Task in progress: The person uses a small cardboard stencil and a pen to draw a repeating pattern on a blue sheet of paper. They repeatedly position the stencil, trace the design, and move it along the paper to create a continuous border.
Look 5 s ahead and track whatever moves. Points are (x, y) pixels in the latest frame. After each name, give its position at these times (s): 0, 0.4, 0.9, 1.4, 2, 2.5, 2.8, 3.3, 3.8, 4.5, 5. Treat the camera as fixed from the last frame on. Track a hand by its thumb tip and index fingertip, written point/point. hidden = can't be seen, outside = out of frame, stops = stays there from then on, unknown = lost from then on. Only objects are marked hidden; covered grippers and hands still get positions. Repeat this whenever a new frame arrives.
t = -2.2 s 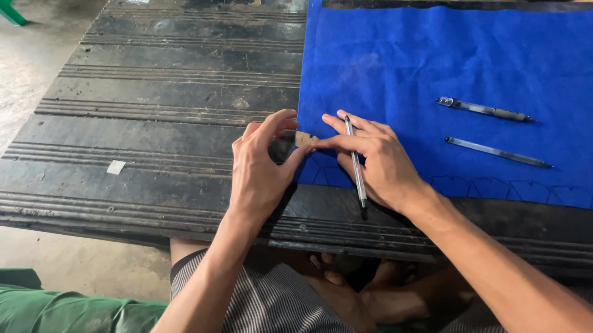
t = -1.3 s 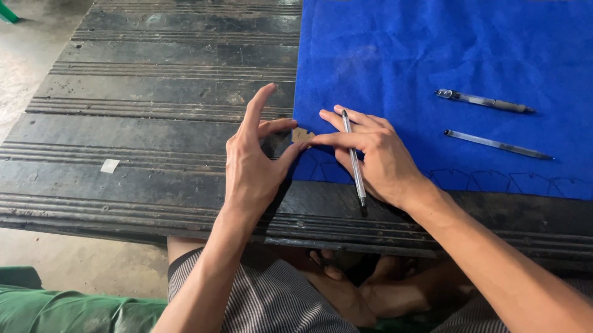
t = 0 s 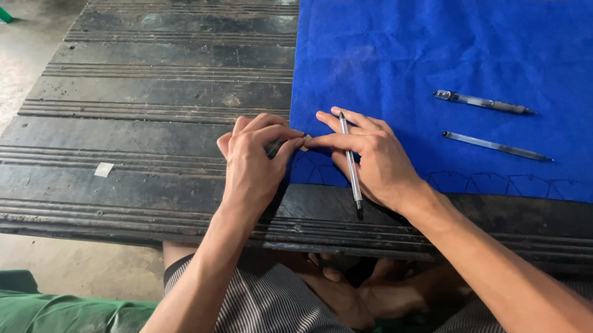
silver pen with black end cap: (351, 165) (398, 132) (370, 117) (337, 95) (335, 99) (336, 102) (336, 100) (335, 103) (335, 101) (347, 98) (344, 95)
right hand: (335, 150)/(309, 143) (367, 99)/(358, 75) (323, 122)/(322, 117) (303, 120)/(299, 111) (300, 124)/(295, 118) (299, 125)/(297, 120) (298, 126)/(296, 122) (298, 126)/(297, 122) (298, 124)/(298, 123) (306, 119)/(316, 123) (306, 118)/(315, 124)

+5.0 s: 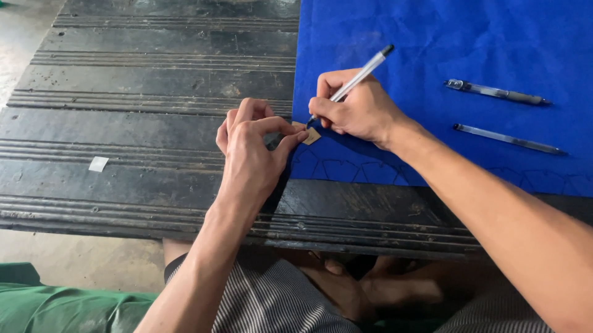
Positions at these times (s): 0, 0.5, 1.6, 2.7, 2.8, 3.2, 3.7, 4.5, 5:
silver pen with black end cap: (350, 85) (351, 85) (352, 89) (355, 92) (356, 92) (356, 95) (354, 92) (329, 74) (321, 71)

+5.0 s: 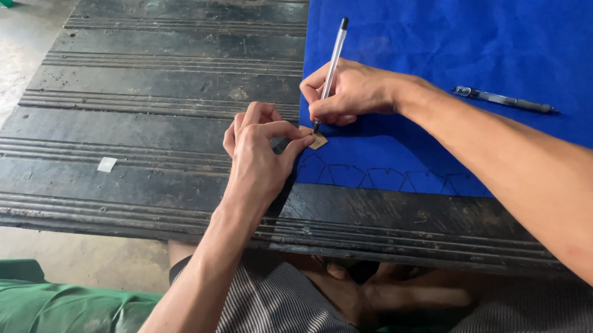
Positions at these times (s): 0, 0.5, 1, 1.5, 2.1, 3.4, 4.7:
silver pen with black end cap: (331, 76) (337, 74) (335, 75) (342, 74) (377, 108) (376, 111) (382, 109)
right hand: (314, 118)/(329, 111) (319, 118)/(331, 112) (317, 118)/(330, 112) (320, 114)/(338, 108) (329, 126)/(331, 127) (324, 132)/(335, 132) (329, 128)/(337, 131)

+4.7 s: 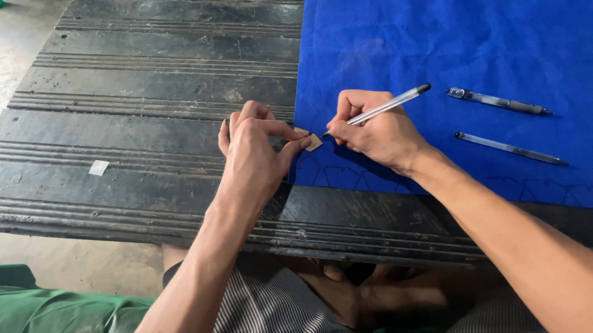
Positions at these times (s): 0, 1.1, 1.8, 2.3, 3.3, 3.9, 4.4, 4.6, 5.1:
silver pen with black end cap: (376, 110) (377, 140) (376, 143) (370, 148) (372, 146) (373, 147) (369, 150) (373, 145) (376, 148)
right hand: (324, 128)/(332, 132) (327, 146)/(331, 143) (327, 145)/(332, 143) (320, 151)/(325, 148) (326, 145)/(330, 144) (322, 146)/(328, 146) (322, 152)/(324, 150) (331, 144)/(332, 144) (335, 122)/(324, 116)

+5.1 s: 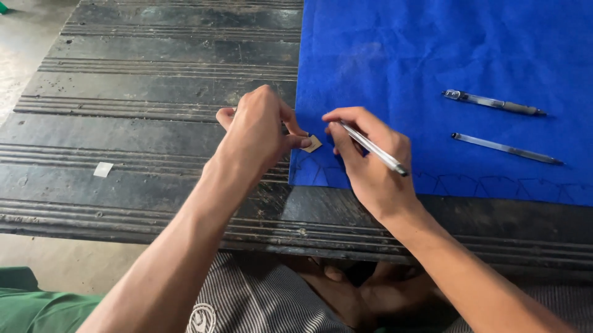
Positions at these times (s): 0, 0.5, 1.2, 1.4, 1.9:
silver pen with black end cap: (372, 148) (357, 148) (368, 147) (365, 146) (325, 167)
left hand: (303, 148)/(301, 136) (293, 132)/(298, 129) (298, 146)/(305, 130) (297, 145)/(305, 135) (298, 140)/(301, 131)
right hand: (332, 123)/(322, 118) (312, 145)/(318, 132) (337, 126)/(320, 120) (330, 127)/(345, 108) (296, 154)/(301, 157)

